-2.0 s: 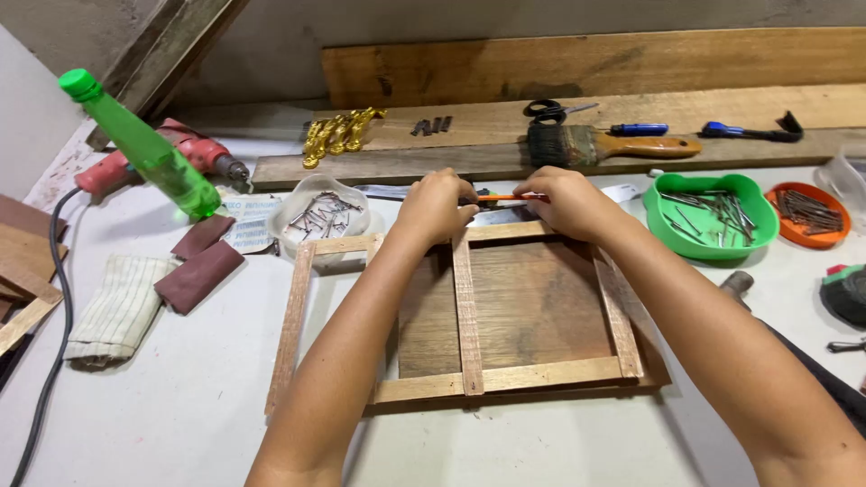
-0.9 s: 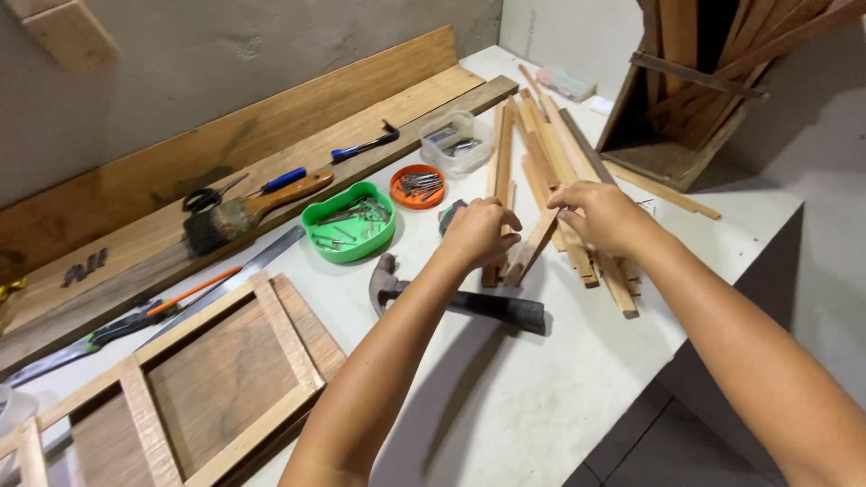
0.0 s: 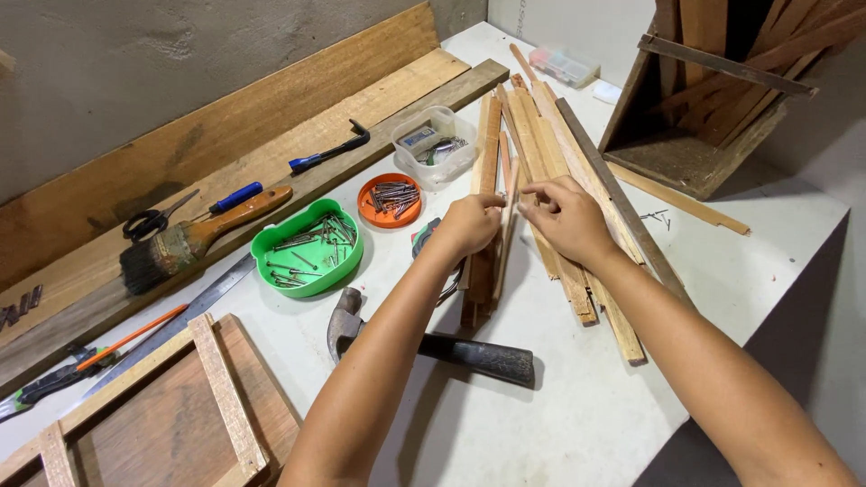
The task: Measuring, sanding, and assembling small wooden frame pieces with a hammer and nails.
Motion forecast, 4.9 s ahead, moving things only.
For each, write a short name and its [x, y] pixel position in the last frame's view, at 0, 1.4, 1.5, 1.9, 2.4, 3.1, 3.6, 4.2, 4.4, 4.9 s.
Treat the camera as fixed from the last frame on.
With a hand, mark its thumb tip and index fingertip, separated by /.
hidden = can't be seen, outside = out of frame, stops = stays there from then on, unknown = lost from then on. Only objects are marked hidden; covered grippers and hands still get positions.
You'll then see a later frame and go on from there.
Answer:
short pale wooden strip with holes: [506, 230] [514, 241] [526, 237] [522, 228] [511, 216] [495, 214] [506, 215] [500, 201] [499, 194] [503, 214]
long pale wooden strip: hidden hidden hidden hidden hidden [527, 202] [527, 202] [517, 193] [518, 186] [512, 188]
left hand: [496, 212]/[502, 203] [502, 230]/[491, 198] [484, 220]/[479, 187] [465, 219]/[481, 184] [546, 238]/[521, 200] [509, 244]/[508, 234] [541, 226]/[517, 197] [520, 232]/[506, 188] [518, 234]/[500, 187] [510, 238]/[494, 194]
right hand: [522, 209]/[524, 189] [505, 232]/[522, 230] [519, 219]/[531, 225] [530, 202]/[533, 208] [560, 193]/[545, 182] [558, 215]/[568, 185] [568, 204]/[571, 184] [556, 219]/[565, 190] [562, 213]/[554, 181] [503, 230]/[525, 204]

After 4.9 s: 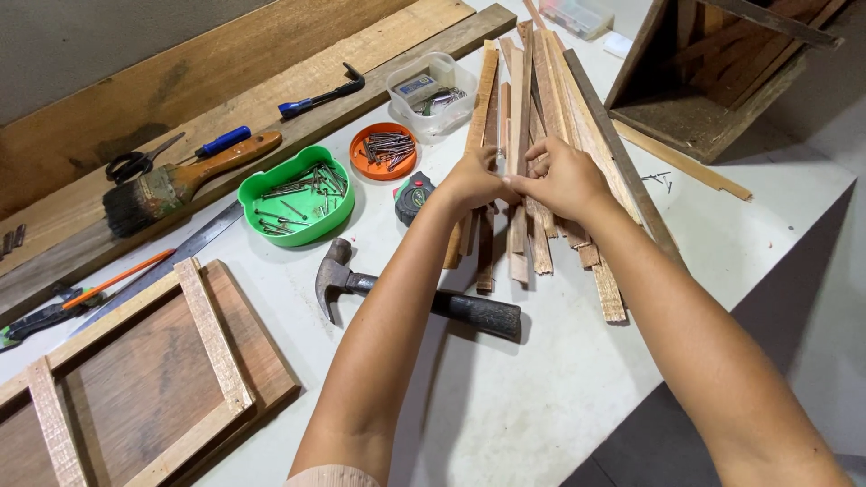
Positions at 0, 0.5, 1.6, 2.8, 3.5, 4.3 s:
short pale wooden strip with holes: [510, 169] [515, 157] [490, 165] [119, 444] [182, 376] [281, 314]
long pale wooden strip: [521, 142] [531, 147] [525, 175] stops
left hand: [515, 196]/[500, 150] [521, 181]/[515, 171] [489, 202]/[485, 150] [131, 457]/[141, 411] [180, 383]/[177, 357] [282, 308]/[284, 289]
right hand: [510, 186]/[534, 160] [538, 170]/[541, 149] [506, 154]/[513, 128] [177, 403]/[185, 376] [243, 352]/[253, 326] [291, 325]/[309, 288]

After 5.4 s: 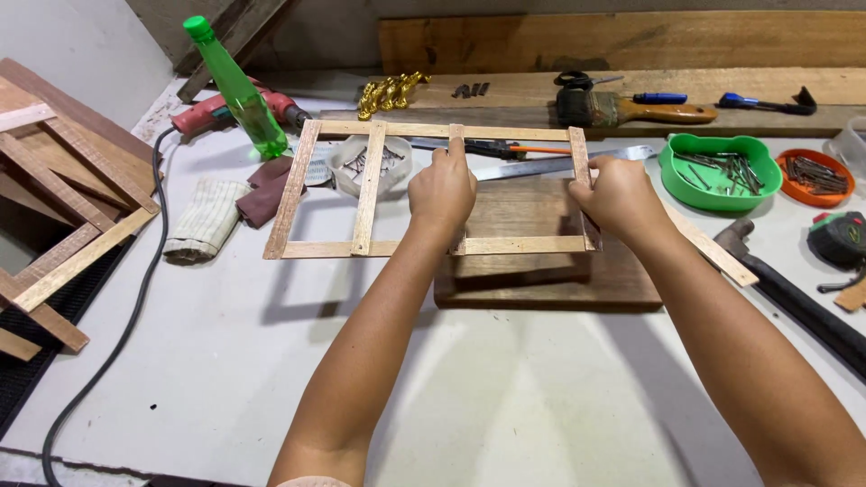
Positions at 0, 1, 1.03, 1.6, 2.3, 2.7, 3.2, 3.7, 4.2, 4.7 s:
ladder-like wooden frame: [440, 189] [426, 160] [424, 162] [423, 151] stops
short pale wooden strip with holes: [704, 243] hidden hidden [682, 235] [655, 229] [554, 247] [539, 254] [515, 257] stops
folded maroon sandpaper: [268, 200] [268, 200] [268, 200] [268, 200] [268, 200] [268, 200] [268, 200] [268, 200] [268, 200] [253, 189]
left hand: [463, 170]/[451, 142] [491, 137]/[477, 114] [504, 139]/[491, 118] [678, 239]/[693, 214] [648, 237]/[641, 228] [538, 259]/[540, 235] [509, 264]/[510, 246] [367, 204]/[368, 192] [226, 182]/[226, 169] [260, 212]/[240, 192]
right hand: [572, 186]/[588, 165] [557, 138]/[578, 121] [566, 140]/[586, 123] [692, 248]/[707, 226] [699, 256]/[697, 230] [585, 262]/[577, 241] [565, 270]/[554, 243] [403, 195]/[389, 178] [247, 190]/[222, 177] [267, 190]/[246, 175]

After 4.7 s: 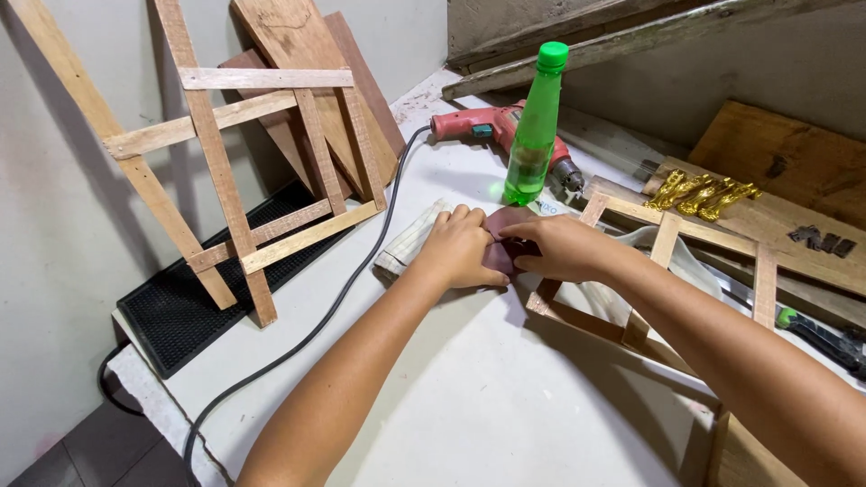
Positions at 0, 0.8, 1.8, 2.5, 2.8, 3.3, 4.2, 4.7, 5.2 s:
folded maroon sandpaper: [503, 254] [550, 250] outside outside outside outside outside outside outside
left hand: [502, 286]/[485, 247] [543, 275]/[535, 240] outside outside outside outside outside outside outside
right hand: [523, 267]/[504, 235] [571, 276]/[562, 240] outside outside outside outside outside outside outside

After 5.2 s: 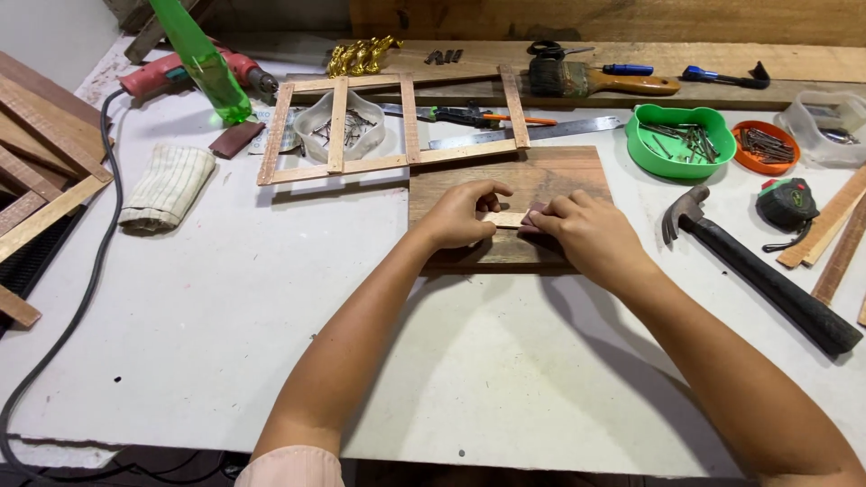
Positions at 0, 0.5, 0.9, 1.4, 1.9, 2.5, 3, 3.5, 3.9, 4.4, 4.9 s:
short pale wooden strip with holes: [505, 219] [486, 208] [526, 211] [532, 211] [517, 211] [535, 211] [528, 206] [511, 206] [533, 204] [518, 205] [522, 205]
folded maroon sandpaper: [536, 216] [491, 210] [555, 204] [531, 212] [520, 213] [495, 219] [529, 219] [466, 211] [516, 212] [473, 203] [475, 209]
left hand: [490, 227]/[510, 194] [476, 221]/[474, 204] [485, 219]/[491, 204] [477, 217]/[479, 202] [472, 219]/[475, 202] [465, 215]/[474, 189] [561, 256]/[524, 205] [475, 244]/[473, 204] [529, 252]/[525, 205] [470, 231]/[470, 204] [479, 240]/[482, 202]
right hand: [556, 232]/[535, 213] [493, 217]/[508, 206] [569, 225]/[559, 197] [547, 226]/[532, 210] [533, 229]/[520, 210] [499, 237]/[493, 204] [543, 216]/[535, 197] stops

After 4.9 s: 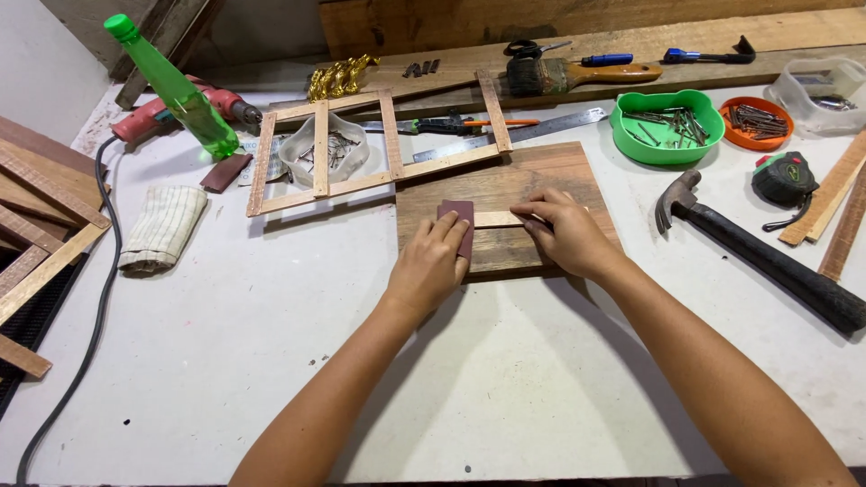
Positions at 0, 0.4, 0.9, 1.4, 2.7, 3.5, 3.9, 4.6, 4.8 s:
short pale wooden strip with holes: [503, 218] [498, 220] [502, 219] [498, 220] [484, 220] [484, 218] [494, 221] [488, 215] [499, 215]
folded maroon sandpaper: [457, 227] [441, 217] [483, 225] [469, 220] [436, 219] [487, 217] [508, 220] [496, 213] [534, 212]
left hand: [464, 257]/[463, 219] [435, 247]/[438, 210] [484, 252]/[484, 218] [462, 236]/[464, 209] [428, 235]/[436, 209] [455, 228]/[463, 190] [465, 231]/[471, 212] stops
right hand: [525, 225]/[514, 208] [520, 217]/[511, 205] [508, 222]/[507, 208] [507, 225]/[504, 208] [511, 226]/[512, 211] [508, 221]/[482, 196] [523, 232]/[503, 213] [510, 220]/[498, 206] [555, 217]/[539, 205]

